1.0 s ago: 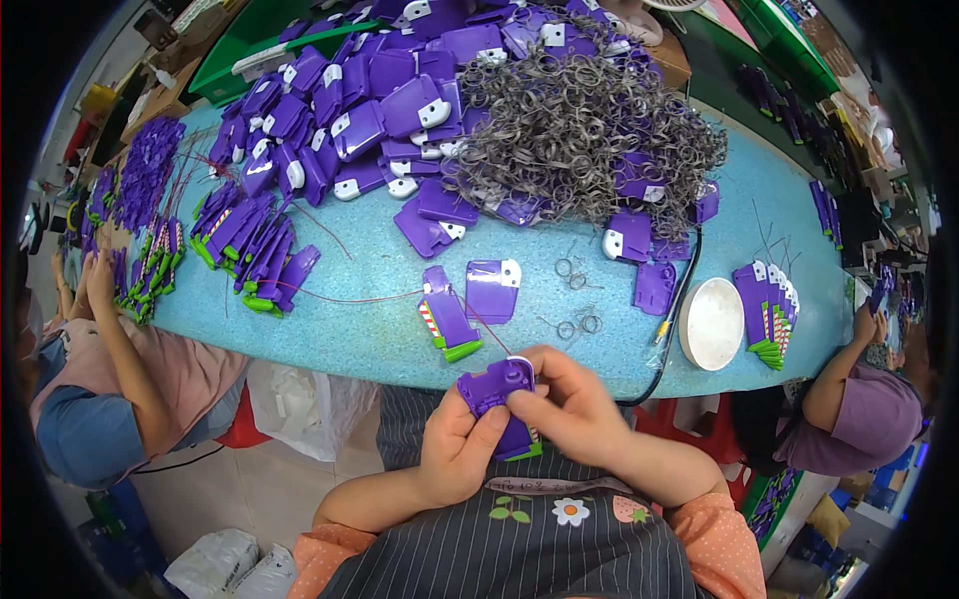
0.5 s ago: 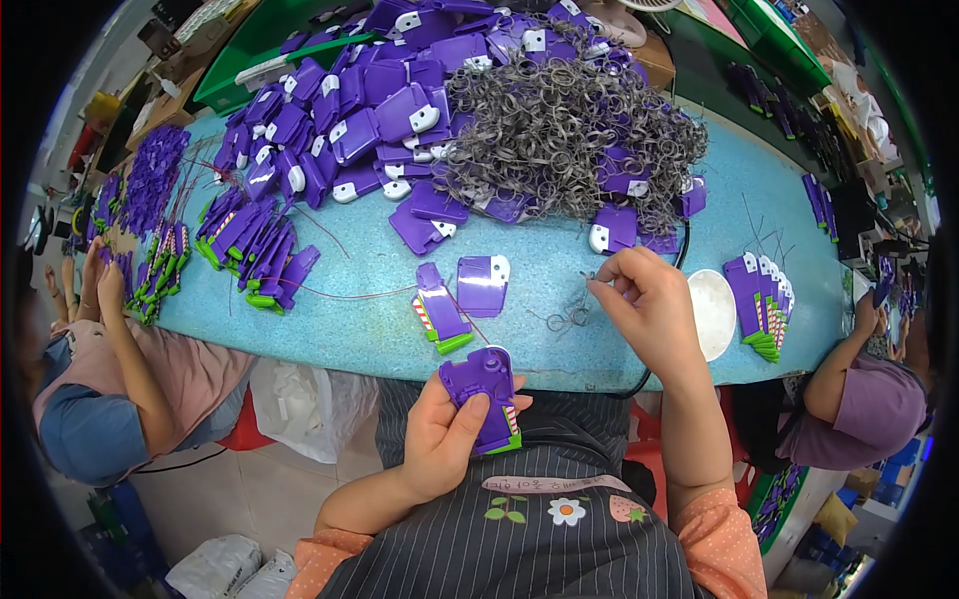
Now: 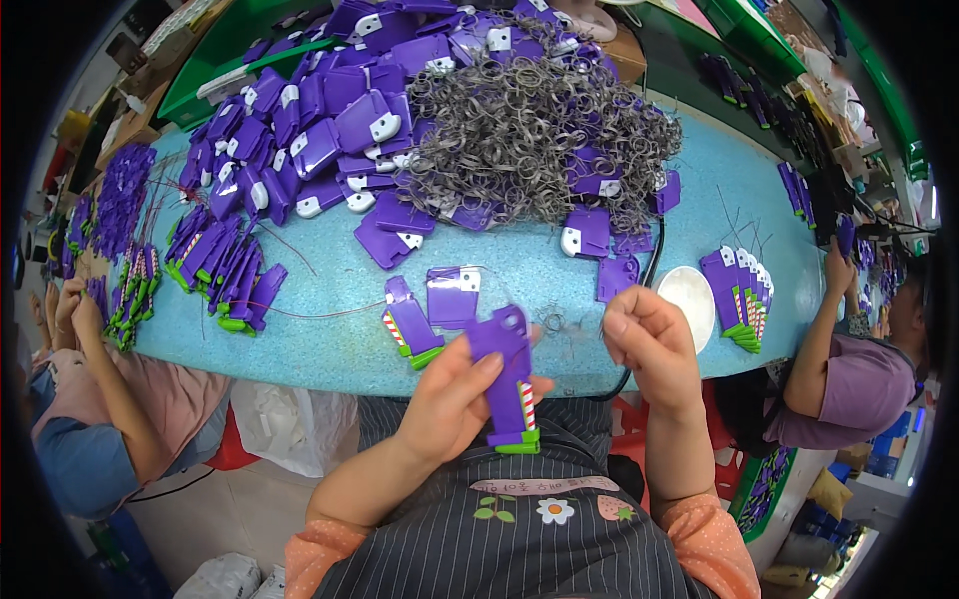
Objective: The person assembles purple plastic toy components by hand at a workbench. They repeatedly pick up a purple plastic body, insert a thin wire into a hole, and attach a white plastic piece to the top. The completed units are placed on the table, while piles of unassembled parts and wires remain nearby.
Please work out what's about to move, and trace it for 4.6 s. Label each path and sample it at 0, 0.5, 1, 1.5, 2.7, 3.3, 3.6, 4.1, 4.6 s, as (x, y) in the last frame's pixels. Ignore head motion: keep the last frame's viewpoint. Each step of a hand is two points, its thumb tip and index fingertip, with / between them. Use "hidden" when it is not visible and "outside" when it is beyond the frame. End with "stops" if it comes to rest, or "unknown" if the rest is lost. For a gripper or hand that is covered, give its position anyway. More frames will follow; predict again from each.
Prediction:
purple toy wing body with green tip, stripes and wire: (505, 377) (524, 362) (527, 324) (489, 362) (519, 419) (463, 466) (464, 453) (496, 477) (499, 463)
small metal torsion spring: (567, 313) (570, 349) (574, 328) (680, 308) (554, 401) (477, 448) (472, 409) hidden hidden
purple cover plate with white corner: (453, 297) (453, 297) (453, 297) (453, 297) (453, 297) (453, 297) (497, 312) (496, 442) (510, 440)
left hand: (496, 357)/(517, 327) (522, 326)/(552, 313) (528, 319)/(538, 293) (489, 354)/(505, 323) (516, 431)/(530, 393) (463, 481)/(483, 439) (467, 460)/(474, 416) (496, 478)/(509, 428) (498, 463)/(504, 432)
right hand: (614, 317)/(610, 324) (589, 339)/(586, 347) (593, 316)/(592, 326) (694, 317)/(698, 317) (571, 409)/(570, 397) (488, 375)/(497, 345) (498, 341)/(502, 307) (510, 439)/(497, 413) (526, 436)/(532, 414)

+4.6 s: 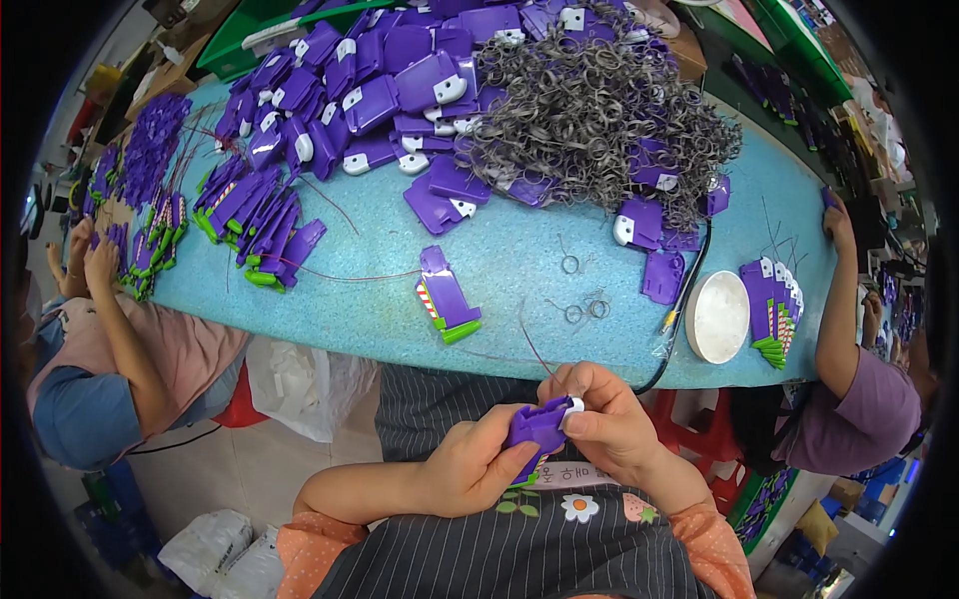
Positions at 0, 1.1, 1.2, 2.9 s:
purple toy wing body with green tip, stripes and wire: (530, 446) (546, 414) (546, 414) (495, 374)
purple cover plate with white corner: (545, 424) (528, 389) (527, 389) (484, 366)
left hand: (529, 446)/(539, 415) (519, 397)/(521, 372) (525, 401)/(525, 377) (467, 399)/(481, 349)
right hand: (563, 422)/(570, 399) (550, 420)/(553, 402) (550, 421)/(552, 403) (494, 400)/(500, 322)

